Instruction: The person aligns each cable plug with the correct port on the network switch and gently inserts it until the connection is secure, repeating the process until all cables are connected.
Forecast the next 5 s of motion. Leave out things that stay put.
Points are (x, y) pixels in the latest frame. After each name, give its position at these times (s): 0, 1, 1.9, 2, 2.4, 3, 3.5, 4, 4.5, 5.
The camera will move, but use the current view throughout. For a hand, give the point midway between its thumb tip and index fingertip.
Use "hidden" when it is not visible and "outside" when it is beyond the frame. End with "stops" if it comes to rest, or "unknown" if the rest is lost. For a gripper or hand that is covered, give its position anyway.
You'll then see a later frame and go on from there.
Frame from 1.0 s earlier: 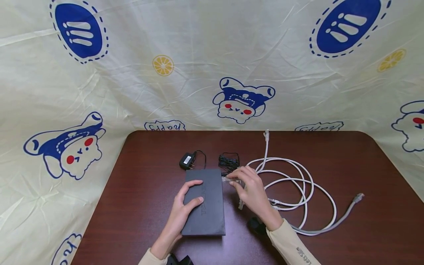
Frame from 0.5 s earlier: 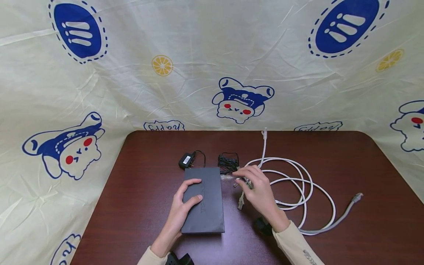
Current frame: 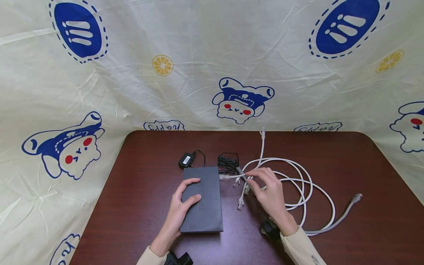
grey ethernet cable: (307, 233) (307, 233) (308, 231) (308, 232) (308, 233) (311, 234) (312, 237) (313, 242) (314, 240) (314, 235)
right hand: (254, 175) (258, 181) (259, 185) (259, 185) (260, 186) (260, 186) (257, 187) (253, 187) stops

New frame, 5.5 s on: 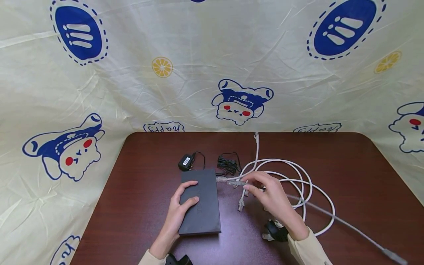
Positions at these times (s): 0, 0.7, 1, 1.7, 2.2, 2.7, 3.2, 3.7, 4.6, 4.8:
grey ethernet cable: (317, 208) (314, 176) (313, 186) (313, 180) (310, 182) (310, 184) (307, 194) (306, 202) stops
right hand: (250, 182) (246, 174) (244, 174) (239, 177) (237, 176) (237, 176) (235, 177) (240, 177) stops

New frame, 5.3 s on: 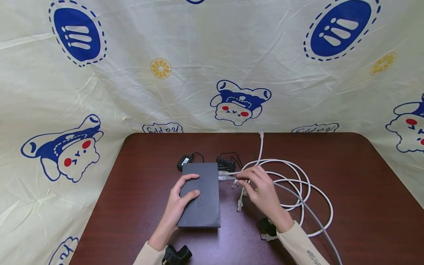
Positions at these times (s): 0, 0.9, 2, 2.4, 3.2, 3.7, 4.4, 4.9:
white ethernet cable: (287, 180) (287, 180) (287, 180) (286, 179) (287, 183) (288, 191) (290, 198) (291, 203)
right hand: (245, 178) (253, 185) (243, 203) (242, 206) (242, 208) (242, 204) (244, 193) (247, 188)

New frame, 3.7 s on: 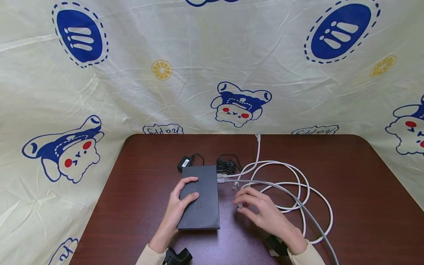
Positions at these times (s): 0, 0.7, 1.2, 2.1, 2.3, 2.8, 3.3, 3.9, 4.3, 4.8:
white ethernet cable: (289, 192) (291, 199) (292, 204) (296, 203) (295, 200) (293, 198) stops
right hand: (243, 205) (244, 194) (248, 190) (243, 189) (241, 187) (235, 185) (230, 183) stops

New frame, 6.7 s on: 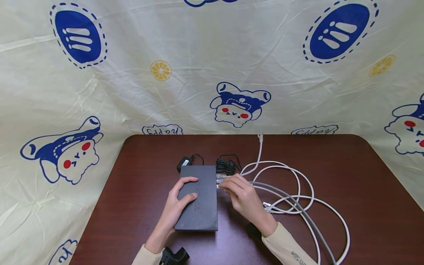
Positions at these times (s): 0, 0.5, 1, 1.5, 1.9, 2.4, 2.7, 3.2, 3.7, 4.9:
white ethernet cable: (294, 205) (294, 206) (267, 192) stops
white ethernet cable: (341, 217) (341, 217) (341, 217) (341, 217) (341, 217) (341, 217) (341, 217) (340, 218) (340, 217) (330, 222)
right hand: (229, 185) (231, 186) (248, 187) (265, 191) (278, 195) (280, 200) (278, 201) (275, 206) (277, 205) (279, 195)

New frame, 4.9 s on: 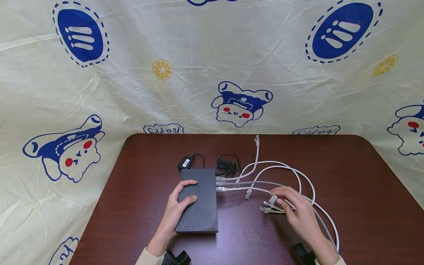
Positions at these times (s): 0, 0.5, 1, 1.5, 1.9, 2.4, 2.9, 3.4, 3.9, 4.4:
white ethernet cable: (332, 223) (327, 230) (322, 227) (310, 213) (305, 214) (302, 212) stops
right hand: (280, 195) (274, 188) (262, 188) (251, 187) (240, 186) (236, 188) (236, 191) stops

